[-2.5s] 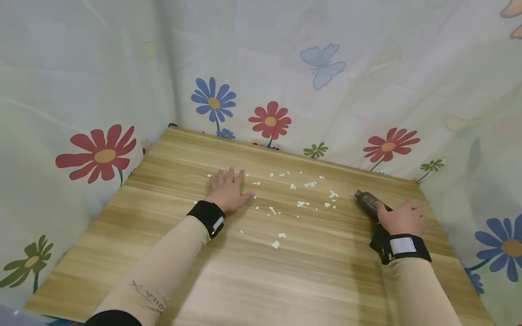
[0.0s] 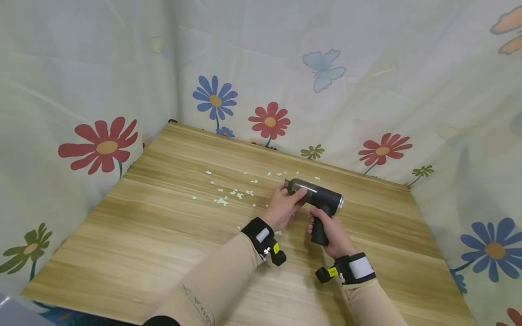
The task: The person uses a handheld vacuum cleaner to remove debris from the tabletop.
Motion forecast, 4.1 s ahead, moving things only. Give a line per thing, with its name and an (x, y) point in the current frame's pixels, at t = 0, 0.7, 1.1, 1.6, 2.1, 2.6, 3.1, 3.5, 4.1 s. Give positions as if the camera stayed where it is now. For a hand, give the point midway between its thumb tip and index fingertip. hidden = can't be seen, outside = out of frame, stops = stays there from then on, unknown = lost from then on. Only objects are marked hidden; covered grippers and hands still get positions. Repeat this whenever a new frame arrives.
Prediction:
black handheld vacuum cleaner: (318, 197) (327, 210) (325, 209) (330, 213) (322, 213) (310, 218) (307, 220) (321, 214) (336, 216)
left hand: (302, 186) (318, 204) (316, 204) (320, 210) (311, 213) (303, 221) (300, 224) (311, 213) (326, 212)
right hand: (313, 208) (322, 222) (321, 220) (329, 224) (326, 225) (320, 230) (317, 232) (322, 228) (334, 227)

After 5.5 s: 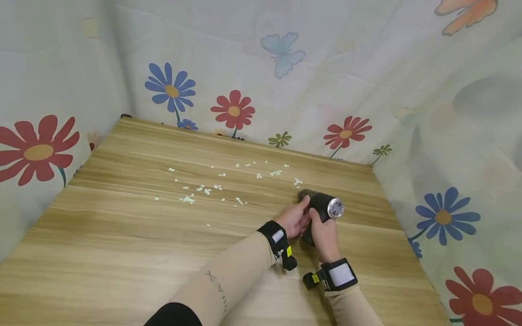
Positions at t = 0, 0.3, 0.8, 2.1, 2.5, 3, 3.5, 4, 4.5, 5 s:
black handheld vacuum cleaner: (321, 204) (318, 200) (316, 193) (308, 180) (305, 175) (306, 177) (302, 179) (294, 180) (289, 178) (286, 177)
left hand: (313, 201) (312, 199) (311, 192) (302, 183) (297, 177) (298, 173) (296, 175) (290, 174) (285, 171) (281, 169)
right hand: (315, 210) (314, 206) (312, 200) (305, 187) (302, 180) (300, 187) (296, 191) (292, 192) (288, 191) (284, 188)

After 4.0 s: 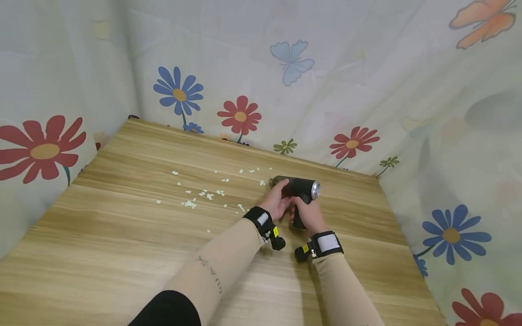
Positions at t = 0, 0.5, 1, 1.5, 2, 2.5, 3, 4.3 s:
black handheld vacuum cleaner: (298, 187) (293, 186) (290, 184) (288, 179) (283, 177) (277, 178) (273, 178) (274, 185)
left hand: (294, 181) (289, 178) (285, 176) (286, 170) (280, 167) (273, 168) (268, 169) (267, 180)
right hand: (296, 200) (292, 199) (288, 196) (285, 186) (282, 184) (277, 186) (275, 186) (279, 194)

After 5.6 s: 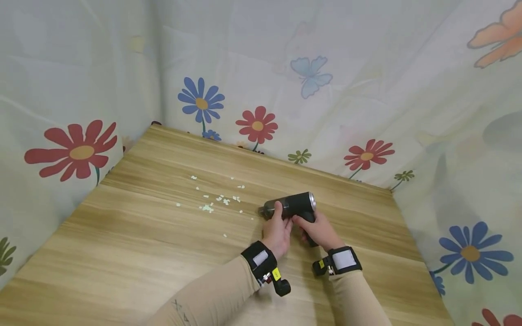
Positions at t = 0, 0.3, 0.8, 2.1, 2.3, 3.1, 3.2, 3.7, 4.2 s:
black handheld vacuum cleaner: (291, 206) (290, 207) (288, 211) (271, 203) (268, 201) (259, 198) (258, 198) (252, 197) (248, 197)
left hand: (284, 205) (283, 205) (280, 207) (265, 199) (262, 197) (252, 196) (251, 196) (246, 194) (242, 195)
right hand: (299, 215) (298, 217) (292, 223) (273, 214) (271, 213) (263, 210) (262, 210) (256, 209) (252, 209)

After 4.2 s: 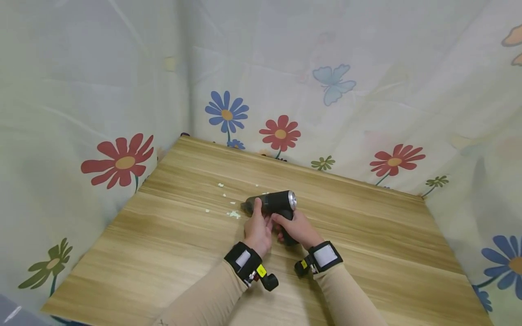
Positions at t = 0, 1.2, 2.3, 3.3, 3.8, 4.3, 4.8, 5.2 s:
black handheld vacuum cleaner: (272, 203) (278, 210) (293, 204) (281, 192) (278, 192) (268, 194) (261, 195) (260, 194)
left hand: (266, 201) (272, 210) (287, 201) (276, 186) (273, 188) (262, 193) (258, 194) (256, 193)
right hand: (277, 214) (286, 222) (296, 216) (283, 202) (282, 204) (273, 207) (268, 206) (265, 206)

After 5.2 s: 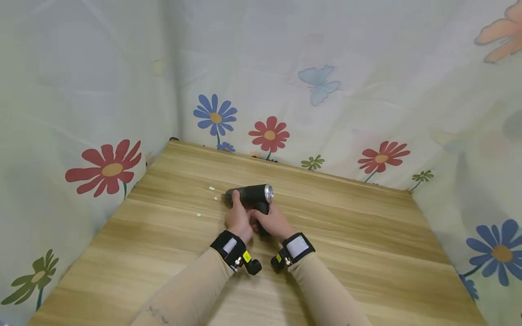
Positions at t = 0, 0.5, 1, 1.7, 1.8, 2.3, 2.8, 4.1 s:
black handheld vacuum cleaner: (250, 196) (250, 195) (243, 190) (240, 190) (240, 191) (235, 198) (234, 200) (272, 200)
left hand: (247, 195) (247, 192) (241, 187) (238, 187) (237, 190) (232, 198) (232, 201) (266, 198)
right hand: (256, 207) (254, 208) (246, 202) (245, 201) (246, 204) (246, 211) (244, 214) (282, 212)

